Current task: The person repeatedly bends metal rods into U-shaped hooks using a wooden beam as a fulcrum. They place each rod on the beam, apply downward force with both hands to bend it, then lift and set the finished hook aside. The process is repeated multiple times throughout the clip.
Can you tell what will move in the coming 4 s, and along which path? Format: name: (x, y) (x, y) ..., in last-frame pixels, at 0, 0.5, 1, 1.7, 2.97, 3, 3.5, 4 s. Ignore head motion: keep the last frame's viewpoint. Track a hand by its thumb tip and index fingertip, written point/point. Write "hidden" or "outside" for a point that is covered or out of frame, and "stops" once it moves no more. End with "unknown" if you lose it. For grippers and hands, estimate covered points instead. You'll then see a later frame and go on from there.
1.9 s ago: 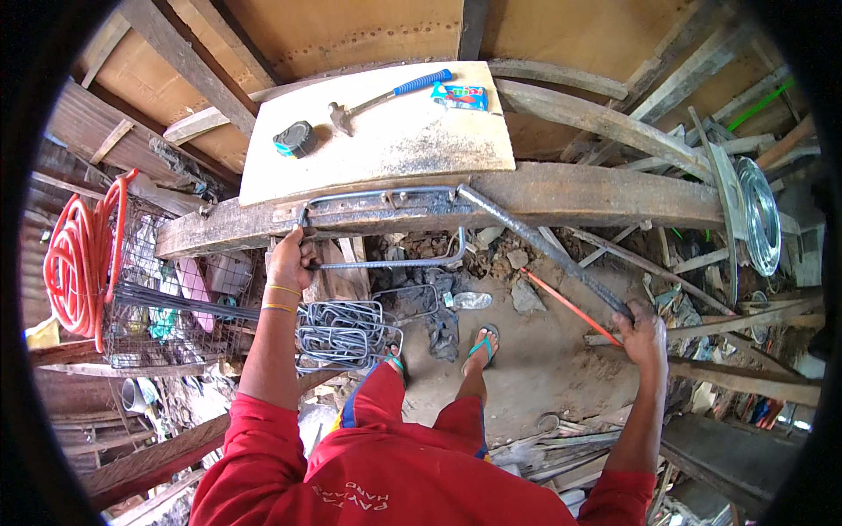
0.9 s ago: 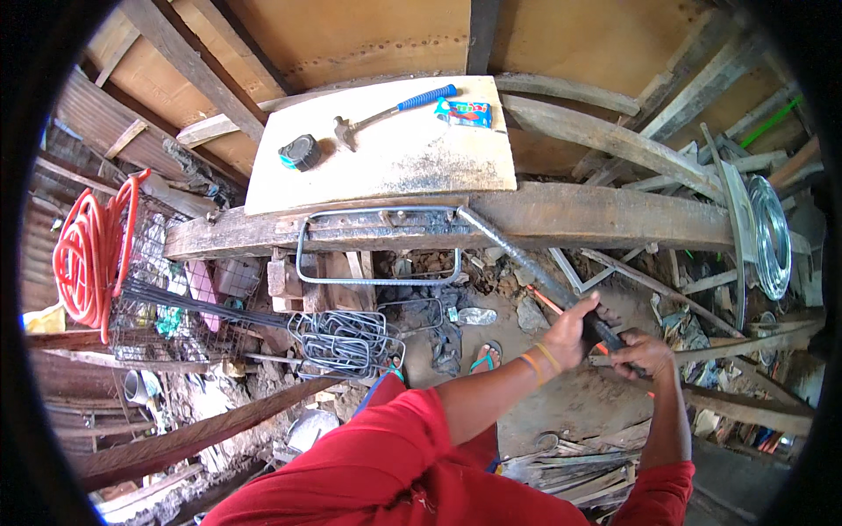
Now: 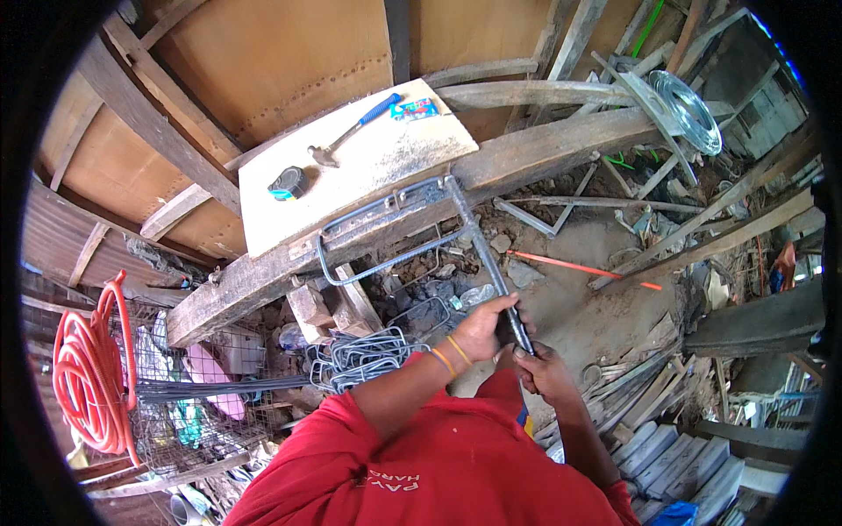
metal bending pipe: (491, 267) (505, 290) (561, 261) (553, 228) (556, 188) (553, 185) (539, 157) (530, 139)
steel rebar rod: (382, 201) (381, 201) (369, 201) (394, 193) (444, 261) stops
left hand: (515, 298)/(517, 309) (320, 272)/(330, 271) (303, 239)/(311, 238) (330, 252)/(347, 258) (425, 304)/(437, 316) (424, 305)/(436, 317) (420, 296)/(430, 311) (420, 296)/(431, 314)
right hand: (516, 353)/(521, 363) (547, 393)/(552, 398) (628, 320)/(585, 310) (611, 291)/(623, 298) (618, 200)/(628, 198) (617, 196)/(627, 193) (596, 153)/(605, 147) (580, 123)/(587, 115)

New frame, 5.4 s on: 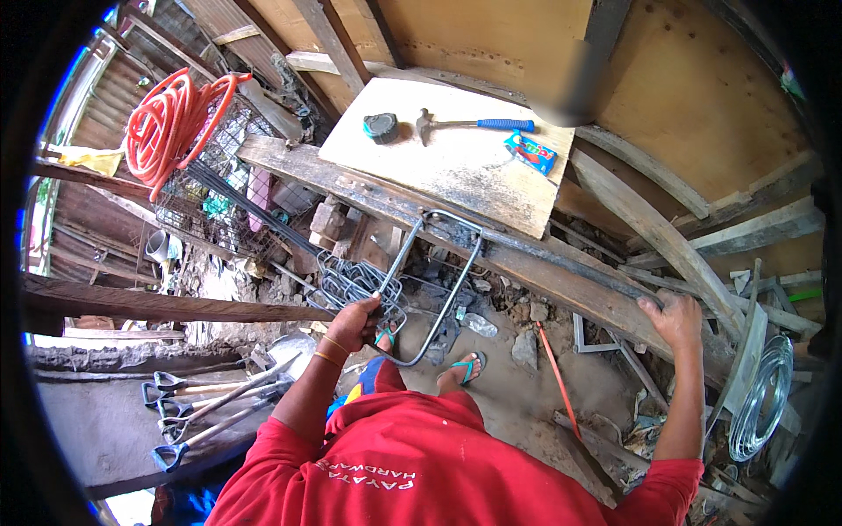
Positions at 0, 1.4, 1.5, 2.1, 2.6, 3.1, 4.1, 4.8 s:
metal bending pipe: (581, 270) (567, 283) (568, 286) (565, 294) (496, 334) (488, 330) (448, 326) (501, 336)
left hand: (377, 293)/(369, 313) (382, 292)/(380, 310) (382, 291)/(382, 310) (384, 286)/(378, 305) (383, 298)/(387, 316) (483, 409)/(480, 422) (384, 370)/(404, 363) (396, 306)/(392, 319)
right hand: (641, 303)/(661, 303) (614, 338)/(631, 339) (613, 338)/(630, 339) (591, 370)/(613, 384) (475, 412)/(480, 432) (452, 429)/(466, 427) (383, 402)/(389, 399) (505, 419)/(524, 417)

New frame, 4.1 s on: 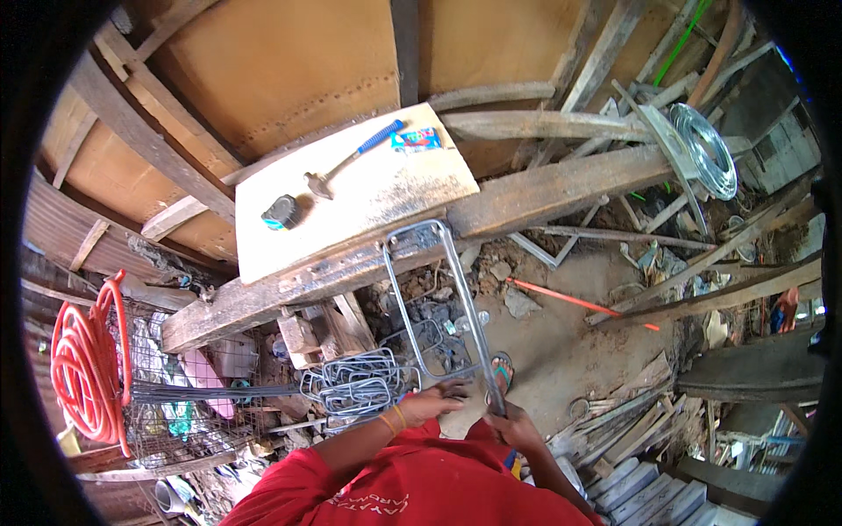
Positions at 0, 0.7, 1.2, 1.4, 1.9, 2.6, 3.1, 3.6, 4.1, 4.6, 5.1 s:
metal bending pipe: (472, 320) (510, 293) (503, 287) (505, 287) (515, 317) (525, 321) (514, 331) (472, 366) (436, 362) (479, 377) (509, 398)
steel rebar rod: (432, 300) (428, 302) (404, 298) (422, 308) (390, 286) (355, 392) hidden hidden hidden hidden hidden
steel rebar rod: hidden hidden hidden hidden hidden hidden hidden (197, 398) (185, 393) (189, 388) (141, 334)
left hand: (464, 399)/(469, 381) (421, 345)/(427, 358) (430, 346)/(434, 355) (414, 359)/(422, 366) (399, 358)/(412, 367) (393, 438)/(395, 448) (371, 422)/(375, 424) (200, 393)/(204, 400) (166, 384)/(171, 388) (177, 386)/(177, 387) (41, 295)/(47, 292)
right hand: (491, 422)/(490, 416) (577, 338)/(584, 326) (579, 322)/(585, 311) (576, 321)/(584, 309) (581, 340)/(592, 332) (576, 334)/(586, 326) (533, 340)/(545, 331) (432, 343)/(450, 331) (409, 330)/(430, 319) (471, 365)/(493, 358) (533, 450)/(550, 448)

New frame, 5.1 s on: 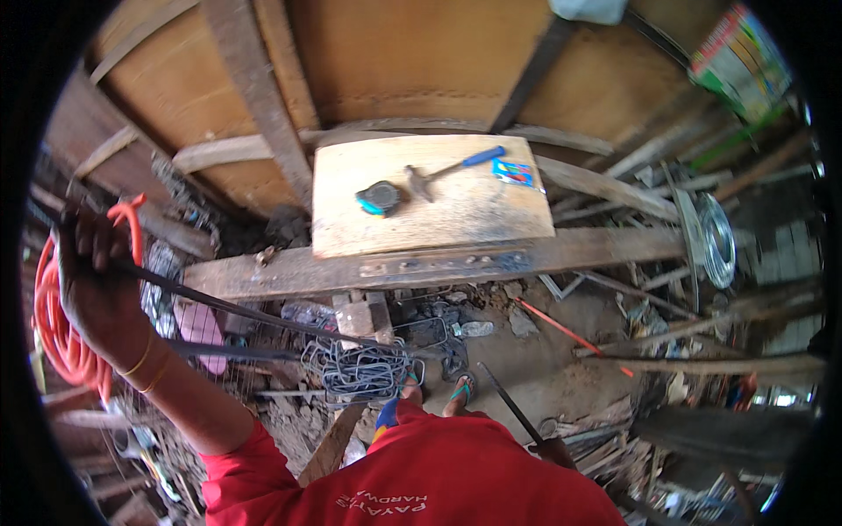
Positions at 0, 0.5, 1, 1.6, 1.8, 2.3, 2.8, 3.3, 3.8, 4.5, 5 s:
metal bending pipe: (513, 405) (527, 417) (545, 403) (580, 325) (572, 309) (558, 311) (569, 293) (572, 266) (569, 262) (561, 262) (562, 259)
steel rebar rod: (230, 308) (383, 257) (359, 262) (383, 260) (388, 261) (381, 263) (375, 266) (379, 268) (378, 269) (375, 267) (413, 262)
left hand: (65, 227)/(78, 227) (184, 257)/(192, 258) (229, 273)/(222, 279) (346, 267)/(343, 257) (342, 270)/(341, 259) (327, 272)/(326, 259) (325, 271)/(323, 260) (322, 272)/(319, 261) (323, 272)/(321, 261) (325, 273)/(322, 261) (620, 282)/(625, 262)
right hand: (526, 452)/(539, 453) (535, 464)/(545, 471) (543, 461)/(549, 470) (581, 392)/(586, 401) (586, 372)/(591, 380) (564, 375)/(567, 387) (610, 332)/(618, 332) (622, 275)/(628, 271) (621, 265)/(627, 258) (616, 270)/(624, 260) (614, 272)/(617, 263)

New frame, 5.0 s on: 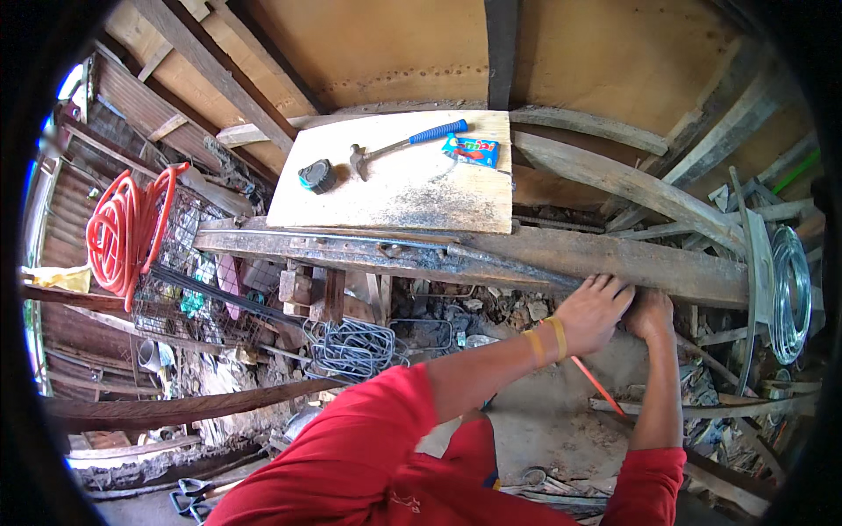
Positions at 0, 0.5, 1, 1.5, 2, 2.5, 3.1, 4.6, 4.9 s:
metal bending pipe: (537, 272) (541, 290) (475, 348) (476, 356) (440, 352) (461, 393) (467, 448) (490, 395) (475, 377)
steel rebar rod: (322, 238) (326, 231) (314, 234) (337, 238) (345, 235) (312, 235) (334, 225) (248, 309) (258, 297)
left hand: (610, 323)/(624, 292) (597, 369)/(603, 361) (457, 448)/(477, 439) (483, 438)/(477, 446) (386, 421)/(374, 426) (287, 254)/(281, 236) (288, 228)/(287, 220) (114, 245)/(118, 239) (227, 284)/(241, 275)
right hand: (624, 308)/(633, 297) (617, 369)/(627, 369) (455, 455)/(475, 452) (448, 475)/(460, 474) (341, 428)/(344, 427) (412, 484)/(419, 479) (403, 509)/(411, 513) (560, 441)/(582, 442) (547, 425)/(567, 426)

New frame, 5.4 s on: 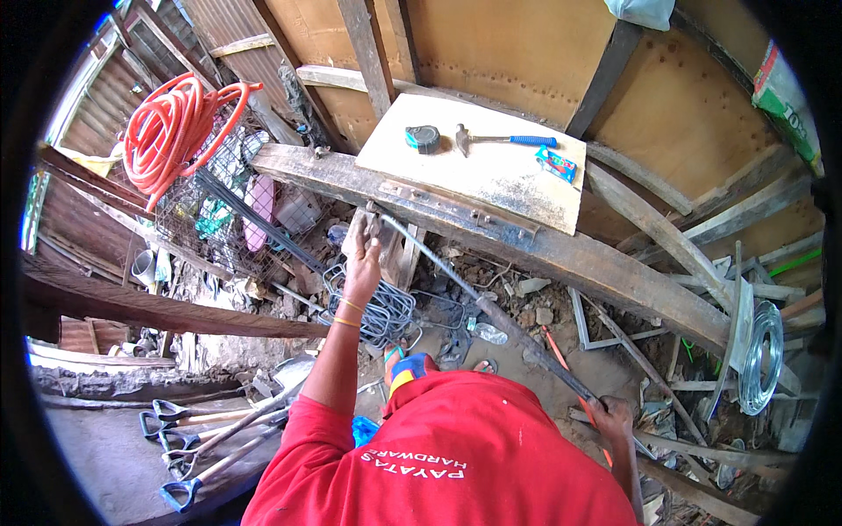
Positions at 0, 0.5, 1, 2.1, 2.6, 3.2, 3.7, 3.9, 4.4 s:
metal bending pipe: (542, 355) (576, 296) (612, 254) (595, 270) (590, 271) (593, 273) (568, 289) (547, 309) (547, 321)
steel rebar rod: (454, 276) (485, 246) (524, 226) (535, 242) (531, 244) (521, 232) (530, 230) stops
left hand: (374, 241)/(362, 218) (388, 209)/(389, 207) (406, 198)/(401, 195) (404, 200)/(397, 196) (401, 200)/(394, 196) (573, 283)/(585, 259) (575, 343)/(587, 334) (541, 361)/(552, 356) (549, 366)/(563, 355)
right hand: (589, 404)/(597, 411) (635, 340)/(648, 342) (658, 283)/(673, 278) (636, 294)/(649, 292) (633, 293)/(647, 293) (633, 294)/(647, 290) (585, 356)/(607, 366) (543, 387)/(560, 397) (559, 412)/(551, 423)

